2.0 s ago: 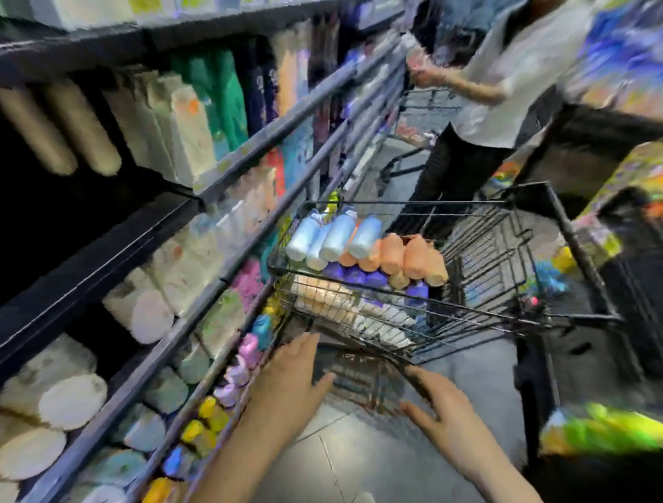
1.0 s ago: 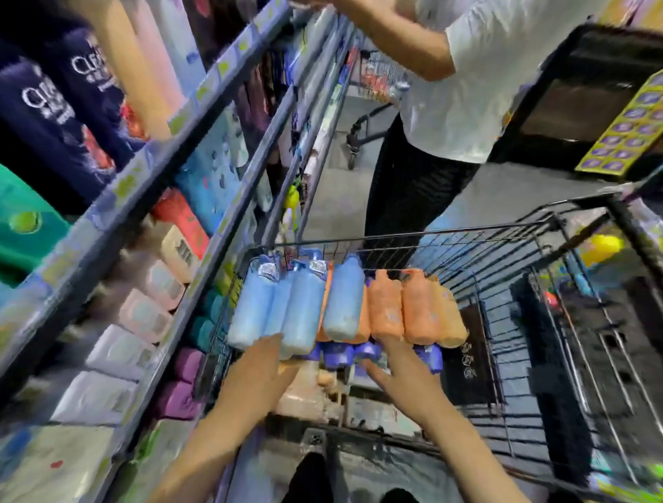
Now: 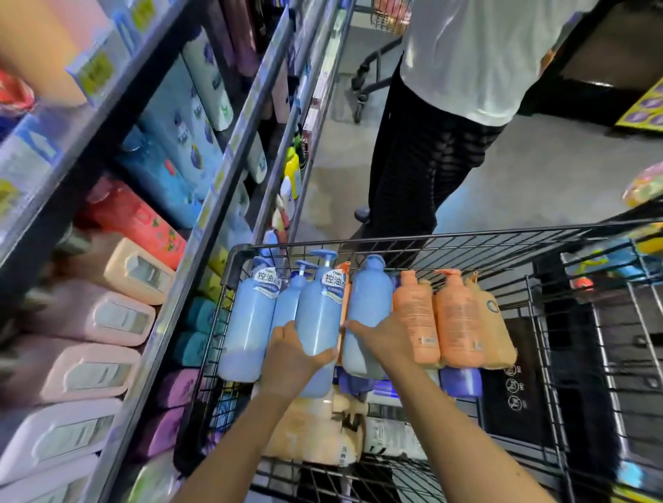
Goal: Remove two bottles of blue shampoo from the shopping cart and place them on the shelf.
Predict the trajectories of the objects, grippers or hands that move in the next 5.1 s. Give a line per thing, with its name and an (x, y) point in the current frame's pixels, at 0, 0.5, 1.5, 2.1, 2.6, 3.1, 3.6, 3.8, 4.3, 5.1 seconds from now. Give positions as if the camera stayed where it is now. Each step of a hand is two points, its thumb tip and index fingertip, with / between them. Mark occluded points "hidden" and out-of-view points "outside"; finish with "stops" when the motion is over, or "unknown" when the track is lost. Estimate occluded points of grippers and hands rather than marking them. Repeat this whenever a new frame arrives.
light blue pump shampoo bottle: (318, 327) (318, 333) outside hidden hidden hidden hidden hidden hidden hidden
light blue pump shampoo bottle: (368, 318) (420, 362) outside hidden hidden hidden hidden hidden hidden hidden
left hand: (333, 350)/(300, 330) (342, 344)/(300, 337) outside unknown
right hand: (345, 322)/(377, 320) (401, 366)/(418, 358) outside unknown

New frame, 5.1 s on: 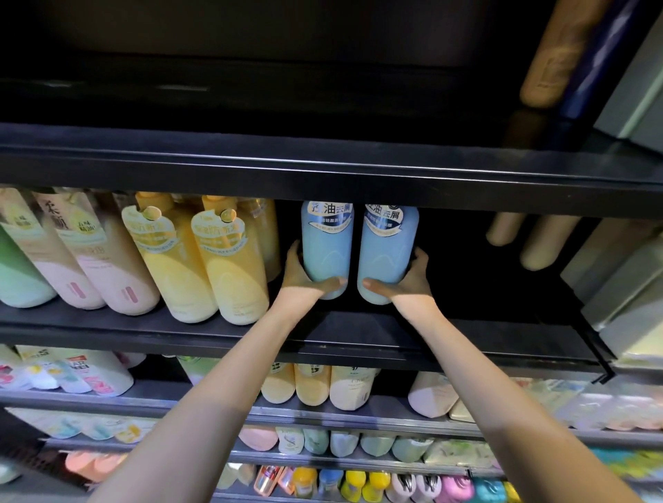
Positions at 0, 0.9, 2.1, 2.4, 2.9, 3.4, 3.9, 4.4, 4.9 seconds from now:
light blue pump shampoo bottle: (327, 247) (309, 240) (286, 211) stops
light blue pump shampoo bottle: (386, 251) (361, 243) stops
left hand: (345, 281)/(308, 243) (329, 280)/(294, 257) (355, 373)/(346, 345) outside outside outside outside outside outside
right hand: (363, 282)/(406, 249) (343, 285)/(374, 258) (427, 409)/(429, 388) outside outside outside outside outside outside

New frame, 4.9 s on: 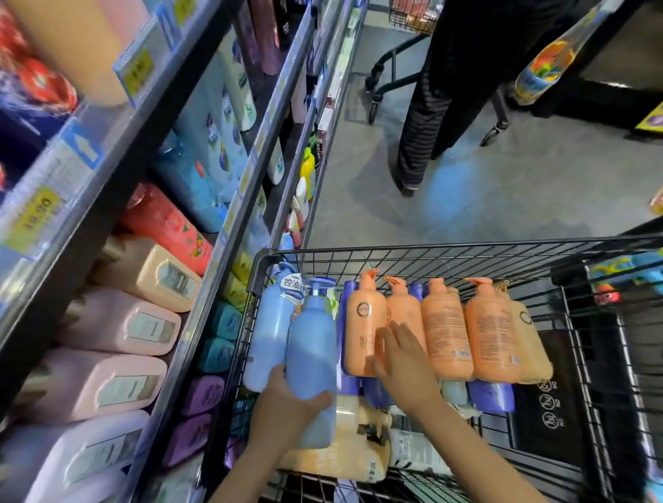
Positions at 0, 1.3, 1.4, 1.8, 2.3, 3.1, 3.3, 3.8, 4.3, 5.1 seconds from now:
light blue pump shampoo bottle: (312, 368) (385, 396) (419, 411) outside hidden hidden hidden hidden hidden hidden
light blue pump shampoo bottle: (270, 332) (276, 389) (295, 411) outside hidden hidden hidden hidden hidden hidden
left hand: (331, 395)/(296, 371) (310, 445)/(261, 405) (340, 485)/(280, 443) outside unknown
right hand: (371, 354)/(377, 331) (377, 431)/(385, 364) (419, 464)/(414, 379) outside unknown

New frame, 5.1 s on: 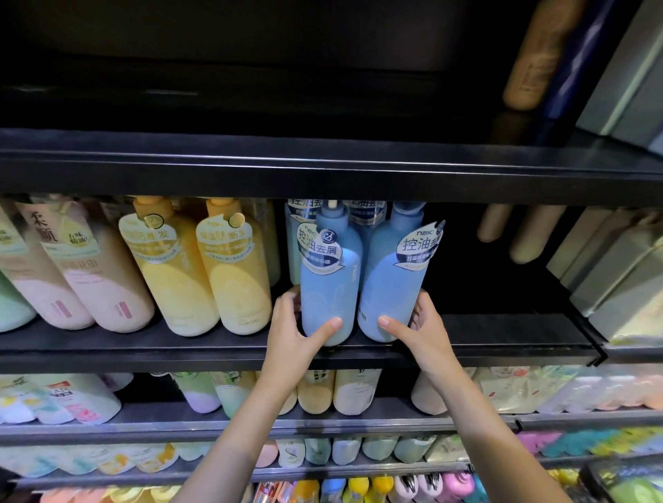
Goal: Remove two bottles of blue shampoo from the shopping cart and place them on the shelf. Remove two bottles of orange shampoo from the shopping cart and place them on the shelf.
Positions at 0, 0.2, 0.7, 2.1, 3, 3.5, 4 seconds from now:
light blue pump shampoo bottle: (393, 278) (393, 276) (383, 275) (350, 261) stops
light blue pump shampoo bottle: (330, 280) (329, 277) (322, 275) (307, 269) stops
left hand: (340, 320)/(313, 291) (346, 325)/(311, 292) (343, 325)/(299, 294) (334, 377)/(310, 349) outside outside outside
right hand: (376, 320)/(394, 287) (373, 322)/(393, 286) (361, 325)/(392, 287) (421, 380)/(423, 350) outside outside outside

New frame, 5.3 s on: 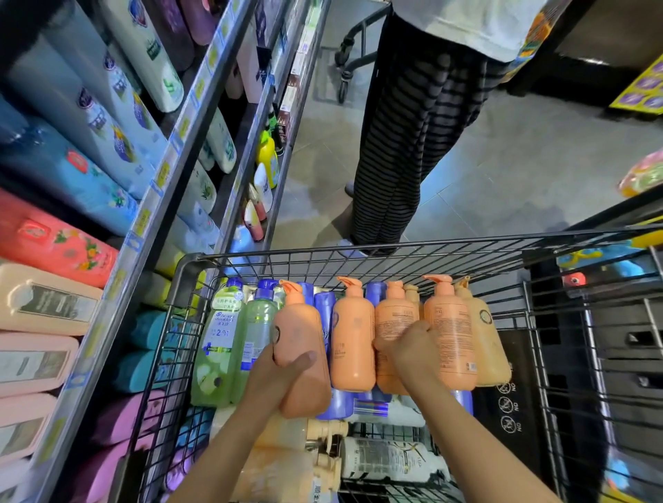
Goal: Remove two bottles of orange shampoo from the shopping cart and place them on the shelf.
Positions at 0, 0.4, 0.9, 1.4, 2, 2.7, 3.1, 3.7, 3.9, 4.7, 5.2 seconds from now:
orange pump shampoo bottle: (300, 355) (306, 357) (318, 451) hidden hidden hidden hidden hidden hidden hidden hidden
orange pump shampoo bottle: (397, 337) (401, 349) (455, 405) outside hidden hidden hidden hidden hidden hidden hidden
left hand: (311, 353)/(295, 345) (317, 355)/(300, 345) outside/(311, 413) unknown
right hand: (374, 342)/(416, 330) (380, 329)/(400, 339) (457, 437)/(443, 376) unknown

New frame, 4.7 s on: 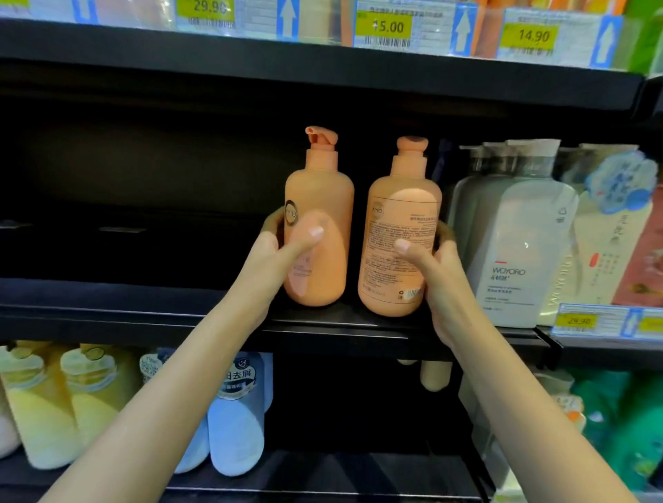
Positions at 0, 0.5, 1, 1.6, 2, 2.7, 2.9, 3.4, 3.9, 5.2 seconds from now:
orange pump shampoo bottle: (317, 233) (318, 236) (318, 237) (318, 236) (328, 227) (332, 219) (331, 217) hidden hidden hidden
orange pump shampoo bottle: (399, 242) (396, 242) (396, 243) (392, 243) (387, 232) (386, 225) (385, 221) hidden hidden hidden
left hand: (331, 235)/(296, 210) (325, 250)/(314, 227) (329, 253)/(309, 224) (331, 271)/(302, 234) (346, 253)/(310, 227) (349, 249)/(315, 228) (326, 287)/(293, 265) outside unknown
right hand: (389, 248)/(412, 222) (390, 247)/(403, 229) (380, 251)/(396, 231) (367, 273)/(408, 230) (364, 257)/(399, 223) (367, 249)/(401, 229) (371, 275)/(393, 272) outside unknown

